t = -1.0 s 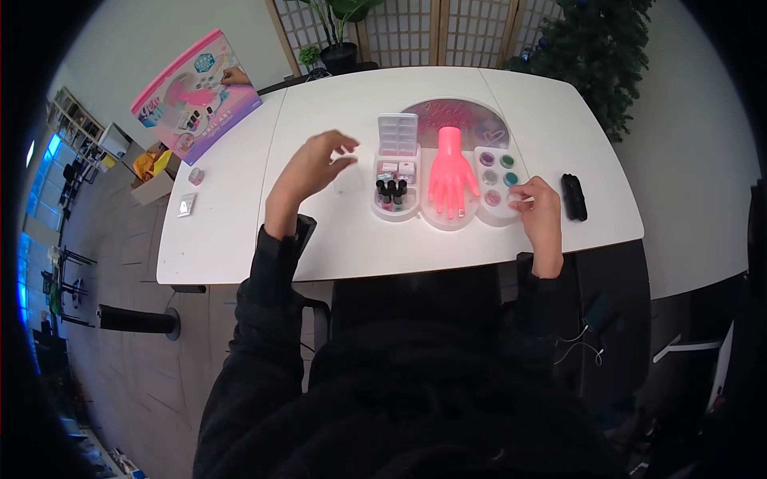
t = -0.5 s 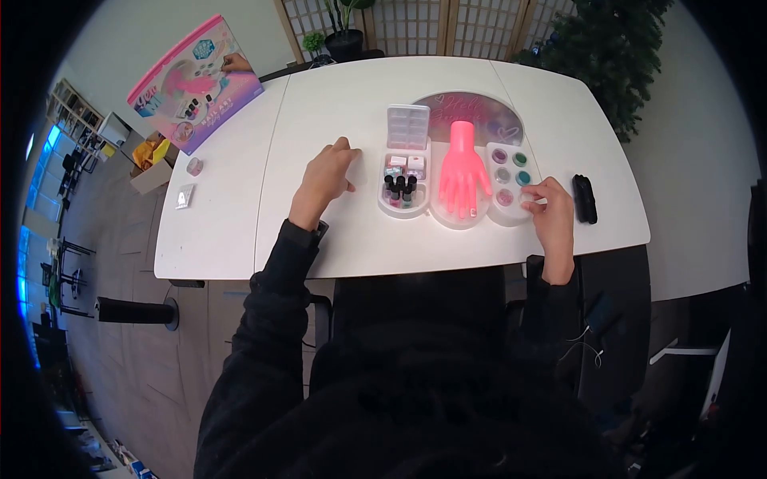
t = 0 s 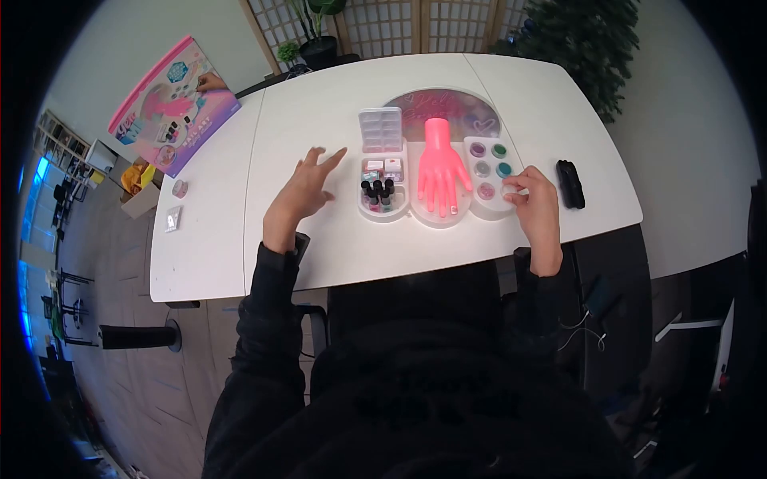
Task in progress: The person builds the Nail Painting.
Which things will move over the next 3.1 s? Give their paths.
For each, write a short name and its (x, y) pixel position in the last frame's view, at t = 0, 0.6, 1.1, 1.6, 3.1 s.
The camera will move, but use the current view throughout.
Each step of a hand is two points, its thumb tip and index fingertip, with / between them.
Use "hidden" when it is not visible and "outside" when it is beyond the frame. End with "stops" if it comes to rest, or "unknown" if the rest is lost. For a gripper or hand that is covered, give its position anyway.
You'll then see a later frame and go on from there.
left hand: (329, 197)/(343, 151) (358, 202)/(375, 156) (358, 204)/(371, 153) (356, 203)/(365, 138) (367, 124)/(364, 113)
right hand: (513, 194)/(508, 178) (514, 193)/(508, 177) (511, 194)/(508, 178) (511, 192)/(507, 176) (563, 191)/(575, 184)

